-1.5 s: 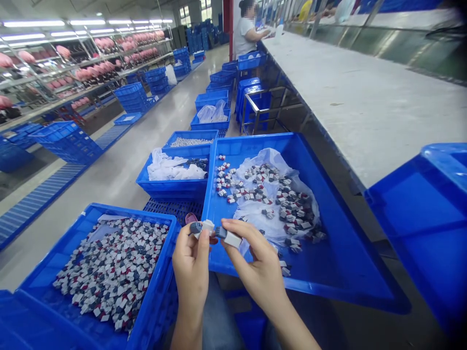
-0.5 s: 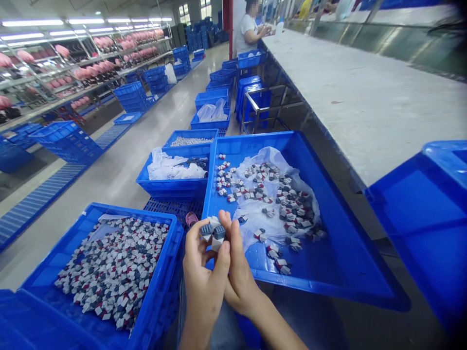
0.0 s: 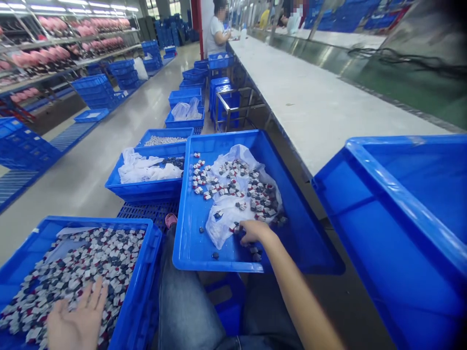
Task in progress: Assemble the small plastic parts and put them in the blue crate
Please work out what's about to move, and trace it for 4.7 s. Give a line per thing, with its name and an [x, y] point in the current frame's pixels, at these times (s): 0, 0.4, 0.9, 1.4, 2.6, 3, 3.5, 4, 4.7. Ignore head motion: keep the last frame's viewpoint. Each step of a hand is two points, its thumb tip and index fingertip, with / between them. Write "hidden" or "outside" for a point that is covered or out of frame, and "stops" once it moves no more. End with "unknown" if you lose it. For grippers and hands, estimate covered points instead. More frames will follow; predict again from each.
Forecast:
small grey, dark blue and red plastic part: [236, 228] [222, 230] [187, 245] [173, 244] [189, 253] [182, 255] [186, 248] [183, 248] hidden
small grey, dark blue and red plastic part: hidden hidden hidden hidden [228, 238] [228, 227] [202, 238] [196, 243] hidden
left hand: [82, 288]/[81, 286] [172, 250]/[173, 241] [186, 249]/[184, 234] [177, 251]/[158, 237] [195, 256]/[186, 243] [188, 258]/[180, 247] [193, 252]/[183, 240] [196, 255]/[181, 235] [88, 285]/[93, 273]
right hand: [238, 234]/[241, 228] [221, 238]/[215, 223] [196, 261]/[181, 231] [247, 247]/[248, 242] [228, 247]/[225, 227] [227, 229]/[224, 225] [207, 242]/[206, 237] [202, 249]/[197, 248] [222, 234]/[224, 227]

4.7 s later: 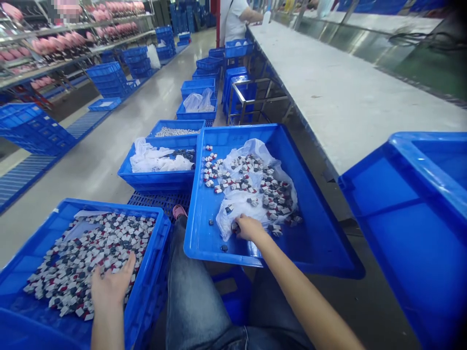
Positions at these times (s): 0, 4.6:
left hand: [105, 264]/[109, 254] [234, 224]/[228, 199]
right hand: [232, 228]/[235, 221] [247, 200]/[237, 195]

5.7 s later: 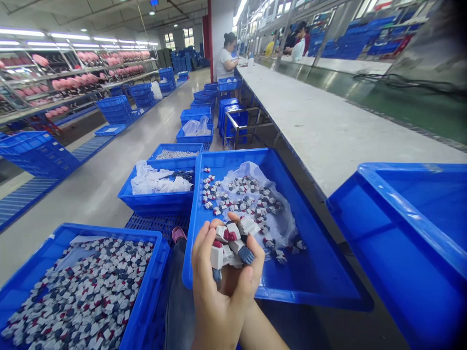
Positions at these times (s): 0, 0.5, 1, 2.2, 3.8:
handful of grey, blue and red plastic parts: [233, 244] [242, 243] [236, 245] [228, 248] [225, 240]
left hand: [241, 263]/[215, 228] [246, 267]/[241, 243] [241, 265]/[223, 230] [181, 217]/[186, 210] [130, 250]/[143, 241]

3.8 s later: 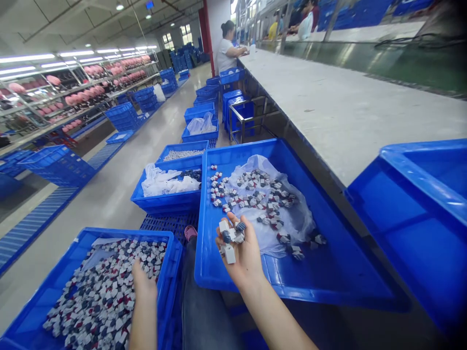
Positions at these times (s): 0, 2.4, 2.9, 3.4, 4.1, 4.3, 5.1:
handful of grey, blue and red plastic parts: hidden hidden [260, 226] [251, 220] [203, 250] [201, 253] [176, 266]
right hand: [240, 212]/[230, 213] [260, 220]/[264, 210] [257, 233]/[256, 224] [250, 209]/[248, 208] [229, 247]/[224, 231] [215, 248]/[213, 233] [188, 304]/[202, 275]

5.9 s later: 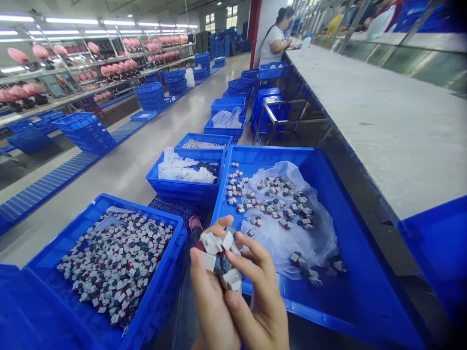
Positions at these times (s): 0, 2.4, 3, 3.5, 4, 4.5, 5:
handful of grey, blue and red plastic parts: [220, 259] [222, 242] [207, 259] [209, 267] [211, 272] [216, 277] [221, 280]
left hand: [192, 246]/[220, 231] [216, 215]/[233, 207] [190, 239]/[204, 222] [191, 239]/[200, 222] [194, 243]/[198, 250] [193, 253]/[202, 281] [196, 253]/[209, 275]
right hand: [230, 289]/[227, 256] [221, 248]/[210, 224] [238, 259]/[236, 234] [233, 255]/[226, 239] [232, 283]/[226, 269] [245, 272]/[235, 260] [242, 271]/[237, 257]

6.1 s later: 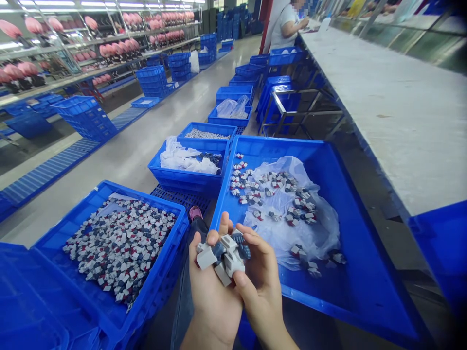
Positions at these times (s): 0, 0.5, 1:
left hand: [200, 234]/[210, 248] [200, 233]/[212, 238] [202, 234]/[212, 238]
right hand: [237, 268]/[245, 237] [234, 276]/[236, 257] [233, 267]/[235, 254]

